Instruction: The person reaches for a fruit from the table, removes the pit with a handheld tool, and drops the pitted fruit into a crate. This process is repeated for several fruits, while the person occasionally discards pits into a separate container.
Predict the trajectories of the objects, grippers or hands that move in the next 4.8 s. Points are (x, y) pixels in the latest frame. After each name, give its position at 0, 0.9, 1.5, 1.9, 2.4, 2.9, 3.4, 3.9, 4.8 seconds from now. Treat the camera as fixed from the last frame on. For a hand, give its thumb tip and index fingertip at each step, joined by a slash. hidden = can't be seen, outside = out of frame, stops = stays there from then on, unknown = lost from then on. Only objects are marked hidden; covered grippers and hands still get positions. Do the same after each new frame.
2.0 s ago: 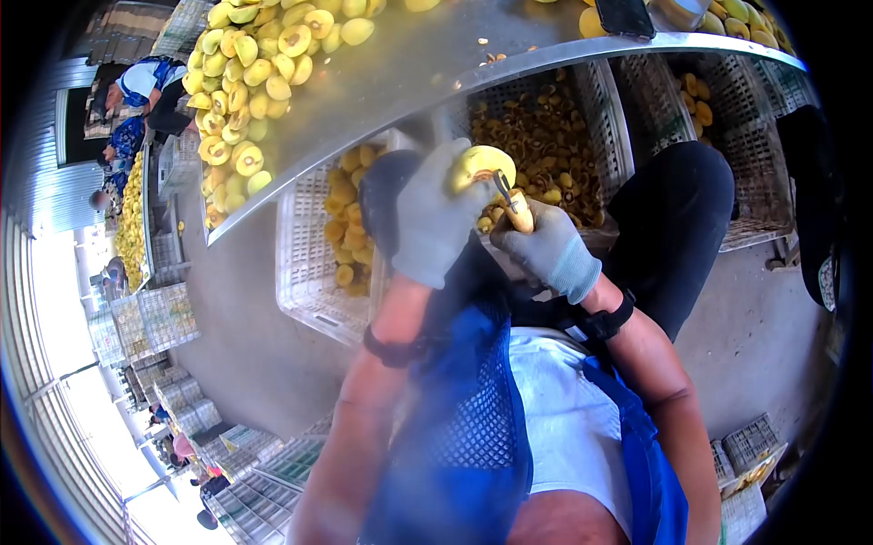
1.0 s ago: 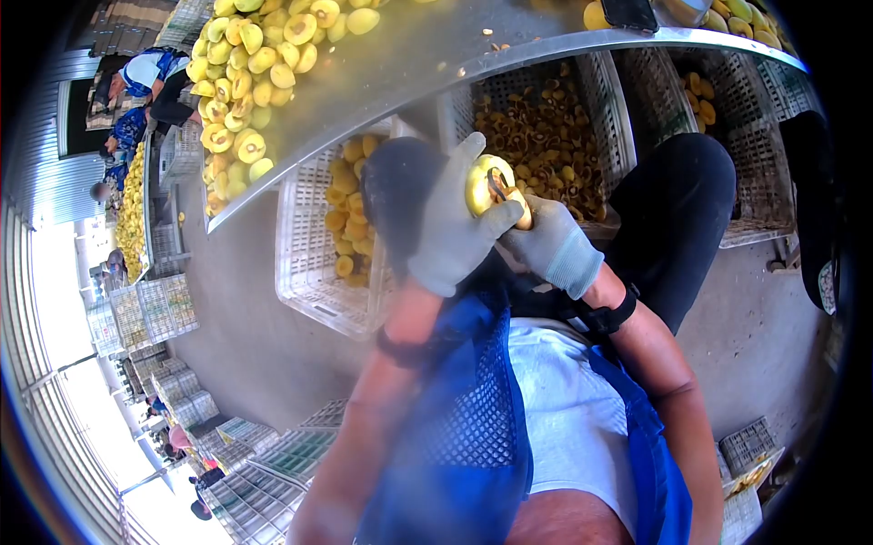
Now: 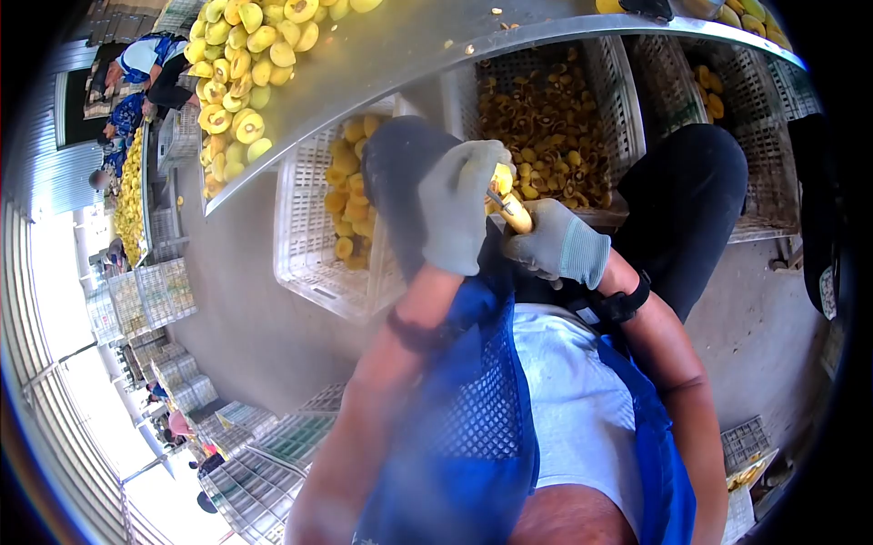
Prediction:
wooden-handled pitting tool: (511, 211) (524, 208) (515, 199) (506, 195) (515, 193) (528, 184) (525, 184) (528, 194) (530, 206)
yellow peach half: (259, 149) (259, 149) (254, 147) (261, 129) (439, 132) (496, 143) (499, 152) (498, 162) (501, 167)
left hand: (485, 159)/(501, 152) (485, 138)/(505, 151) (263, 143)/(249, 150) (269, 123)/(263, 122) (450, 140)/(444, 102) (482, 168)/(473, 103) (499, 193)/(483, 118) (529, 187)/(500, 136) (526, 182)/(492, 138)
right hand: (508, 246)/(519, 257) (508, 262)/(511, 264) (499, 237)/(501, 243) (490, 233)/(495, 234) (494, 224)/(499, 216) (505, 230)/(510, 231) (507, 233)/(507, 242) stops

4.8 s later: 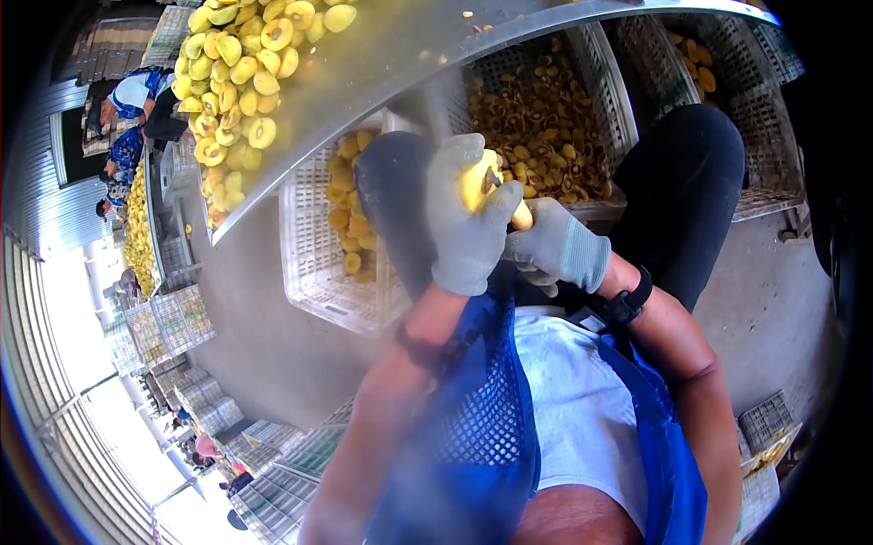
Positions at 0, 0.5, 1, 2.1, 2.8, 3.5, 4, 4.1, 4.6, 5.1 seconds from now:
wooden-handled pitting tool: (518, 213) (513, 215) (510, 219) (504, 219) (500, 218) (504, 193) (508, 182) (509, 181) outside outside
yellow peach half: (479, 181) (473, 178) (499, 192) (484, 188) (462, 173) (473, 145) hidden hidden hidden hidden
left hand: (512, 189)/(472, 149) (511, 184)/(483, 147) (500, 163)/(514, 162) (511, 167)/(516, 167) (469, 144)/(485, 145) (478, 196)/(474, 156) (463, 171)/(466, 140) (481, 175)/(484, 135) (334, 0)/outside outside
right hand: (495, 246)/(505, 252) (496, 250)/(499, 250) (503, 261)/(511, 268) (498, 245)/(503, 237) (488, 248)/(488, 237) (488, 225)/(494, 211) (506, 206)/(520, 187) (505, 197)/(521, 180) outside outside

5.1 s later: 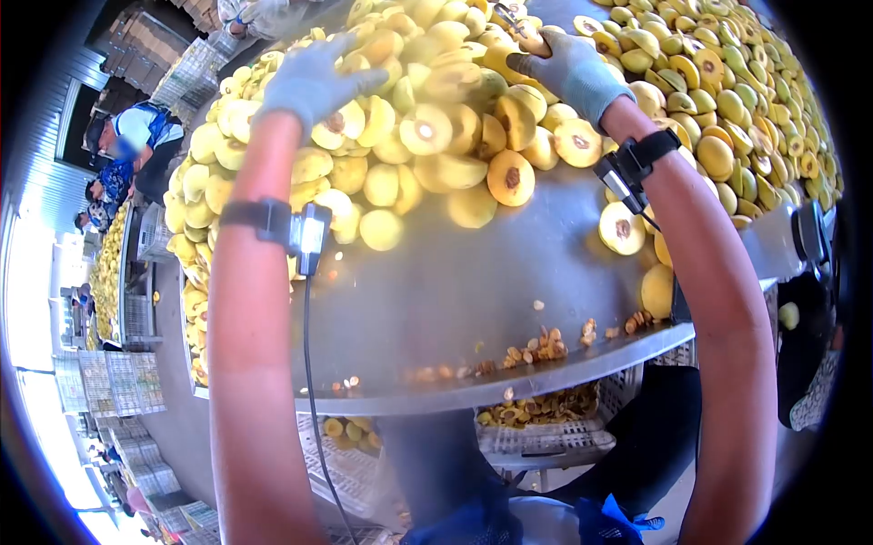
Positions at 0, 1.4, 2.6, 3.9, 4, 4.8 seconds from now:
wooden-handled pitting tool: (525, 34) (483, 182) (521, 514) (519, 513) (516, 511) (520, 517)
yellow peach half: hidden (381, 255) (486, 535) (503, 509) (501, 504) (524, 522)
heap of peach halves: (436, 95) (441, 297) (453, 326) stops
left hand: (384, 78)/(353, 34) (411, 284)/(362, 218) (485, 539)/(485, 507) (521, 518)/(520, 491) (521, 512)/(518, 485) (533, 514)/(543, 502)
right hand: (511, 60)/(532, 50) (481, 223)/(491, 182) (494, 534)/(499, 517) (497, 533)/(496, 526) (496, 532)/(497, 526) (506, 544)/(508, 541)

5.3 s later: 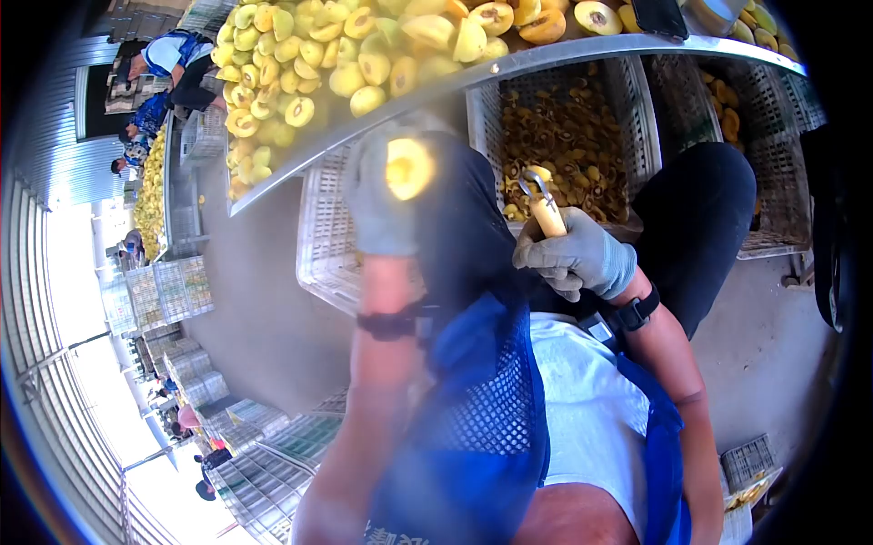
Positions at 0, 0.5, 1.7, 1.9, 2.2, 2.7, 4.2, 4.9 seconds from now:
wooden-handled pitting tool: (544, 211) (535, 206) (529, 212) (528, 218) (529, 221) (528, 232) (531, 203) (537, 203)
yellow peach half: (367, 101) (366, 95) (505, 193) (506, 197) (503, 193) (527, 208) hidden hidden
yellow peach half: (374, 68) (374, 68) (374, 68) (374, 68) (374, 68) (374, 68) (400, 87) (512, 159)
left hand: (396, 137)/(401, 129) (382, 96)/(360, 95) (501, 188)/(505, 159) (501, 181)/(507, 165) (516, 185)/(506, 162) (534, 179)/(548, 193) (402, 94)/(378, 73) (508, 166)/(483, 130)
right hand: (523, 259)/(527, 263) (518, 243)/(525, 245) (523, 232)/(532, 225) (522, 237)/(527, 233) (521, 253)/(520, 254) (520, 274)/(528, 278) (514, 232)/(518, 229) (518, 223)/(517, 209)

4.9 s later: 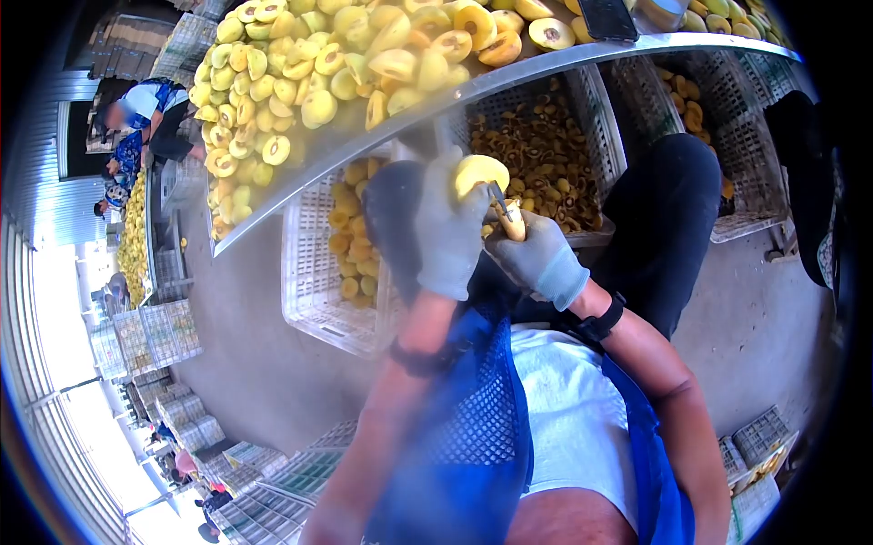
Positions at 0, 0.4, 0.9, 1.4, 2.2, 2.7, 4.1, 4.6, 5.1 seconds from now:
wooden-handled pitting tool: (509, 218) (511, 224) (506, 227) (498, 237) (499, 246) (491, 239) (503, 216) (511, 218) (510, 225)
yellow peach half: (480, 178) (482, 193) (485, 201) (487, 202) (491, 215) (474, 210) hidden hidden hidden
yellow peach half: hidden hidden hidden hidden hidden hidden (388, 145) (481, 197) (482, 202)
left hand: (477, 186)/(451, 154) (500, 207)/(460, 166) (518, 222)/(473, 173) (480, 186)/(492, 179) (485, 173)/(510, 194) (471, 183)/(476, 182) (365, 133)/(398, 127) (459, 179)/(478, 164) (472, 194)/(471, 172)
right hand: (492, 239)/(490, 226) (490, 259)/(488, 256) (492, 262)/(496, 268) (485, 282)/(496, 282) (493, 284)/(498, 288) (495, 248)/(506, 246) (492, 234)/(497, 225) (495, 240)/(495, 234) (496, 259)/(499, 261)

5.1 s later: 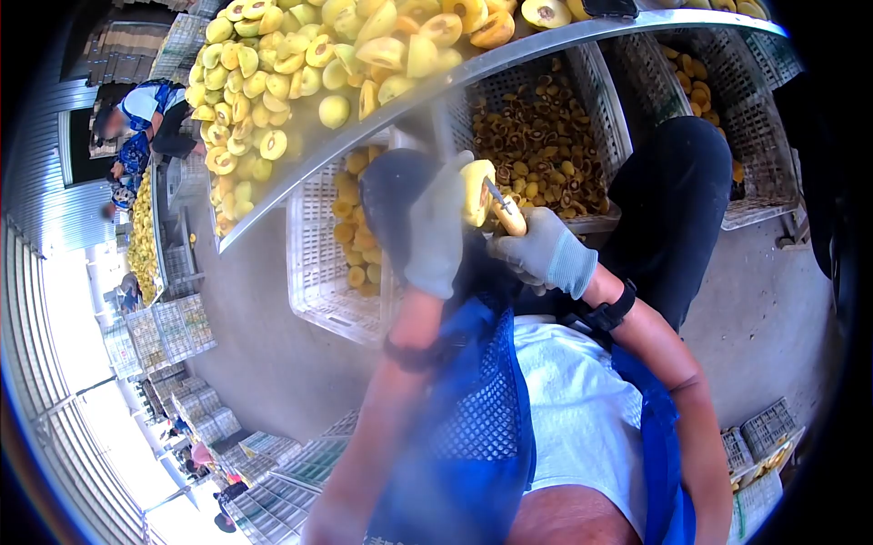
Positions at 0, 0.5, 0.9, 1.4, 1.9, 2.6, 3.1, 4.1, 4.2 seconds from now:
wooden-handled pitting tool: (506, 214) (504, 233) (502, 237) (501, 241) (493, 236) (507, 217) (506, 212) stops
yellow peach half: (476, 191) (474, 200) (482, 214) (494, 210) (467, 197) (337, 191) hidden hidden hidden
yellow peach half: (334, 110) (334, 110) (334, 110) (334, 110) (334, 110) (334, 110) (322, 95) (478, 184) (479, 185)
left hand: (464, 183)/(465, 159) (498, 207)/(481, 172) (489, 198)/(505, 188) (482, 190)/(509, 186) (482, 198)/(491, 189) (316, 162)/(300, 159) (335, 106)/(327, 101) (462, 195)/(469, 157) (462, 197)/(473, 159)
right hand: (492, 249)/(497, 251) (496, 261)/(500, 267) (497, 276)/(507, 281) (499, 288)/(503, 292) (494, 259)/(493, 248) (500, 233)/(509, 228) (500, 226)/(514, 223) (501, 238)/(495, 228) (499, 238)/(497, 236)

